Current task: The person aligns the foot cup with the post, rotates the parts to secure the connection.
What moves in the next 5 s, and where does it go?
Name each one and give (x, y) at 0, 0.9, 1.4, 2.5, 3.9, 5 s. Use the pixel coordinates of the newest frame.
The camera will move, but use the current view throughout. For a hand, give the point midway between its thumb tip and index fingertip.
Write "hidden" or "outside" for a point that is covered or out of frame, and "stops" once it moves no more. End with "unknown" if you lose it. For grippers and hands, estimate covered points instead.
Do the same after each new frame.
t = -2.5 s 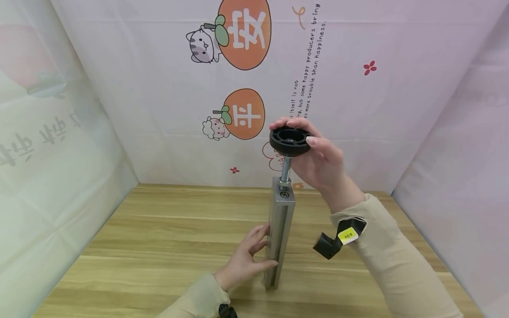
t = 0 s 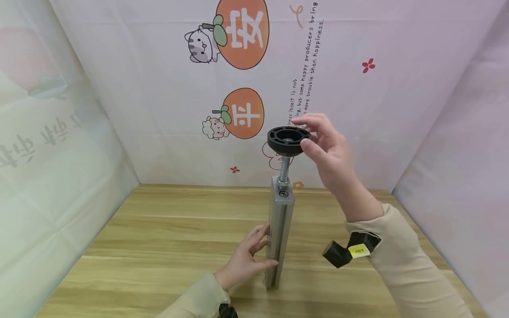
right hand: (299, 132) (302, 121) (305, 131) (294, 137) (283, 132) (300, 125)

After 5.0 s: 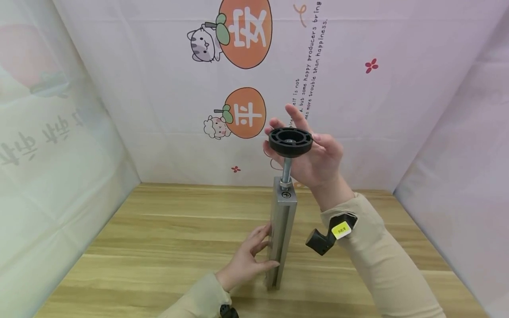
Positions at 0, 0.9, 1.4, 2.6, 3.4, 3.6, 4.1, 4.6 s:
right hand: (305, 125) (305, 136) (303, 143) (285, 138) (301, 123) (299, 123) (303, 127) (303, 127)

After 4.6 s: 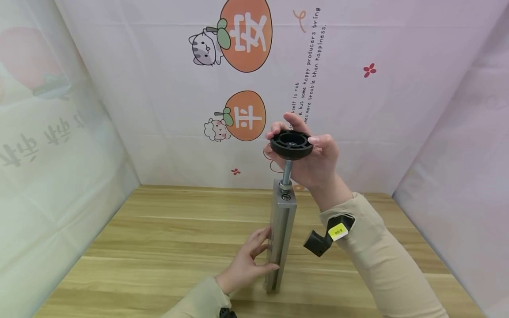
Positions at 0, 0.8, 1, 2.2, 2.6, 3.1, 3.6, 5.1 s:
right hand: (302, 130) (293, 139) (286, 146) (285, 143) (307, 129) (300, 121) (303, 131) (283, 147)

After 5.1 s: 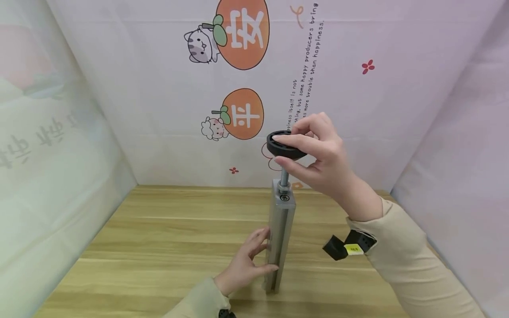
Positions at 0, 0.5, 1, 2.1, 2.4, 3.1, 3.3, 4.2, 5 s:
right hand: (280, 149) (277, 143) (292, 131) (303, 133) (302, 135) (294, 142) (290, 145) (285, 145) (286, 139)

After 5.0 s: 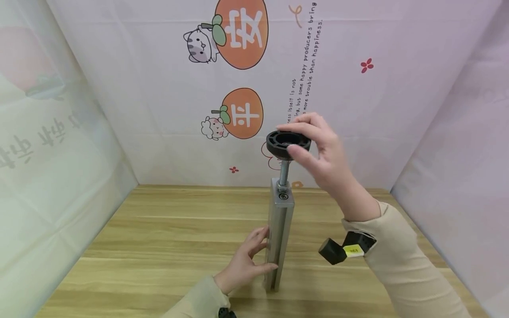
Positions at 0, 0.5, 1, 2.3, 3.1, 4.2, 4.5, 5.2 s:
right hand: (285, 138) (302, 133) (301, 139) (294, 144) (294, 145) (284, 125) (295, 130) (302, 136)

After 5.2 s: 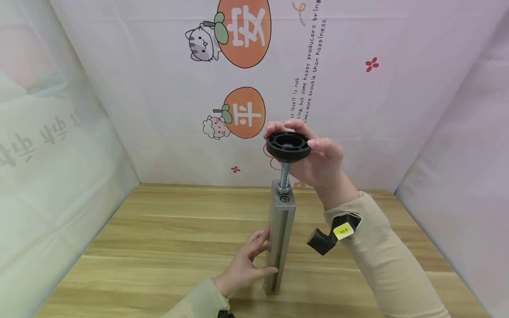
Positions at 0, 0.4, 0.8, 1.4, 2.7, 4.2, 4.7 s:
right hand: (304, 137) (290, 144) (284, 148) (278, 147) (302, 129) (307, 137) (308, 140)

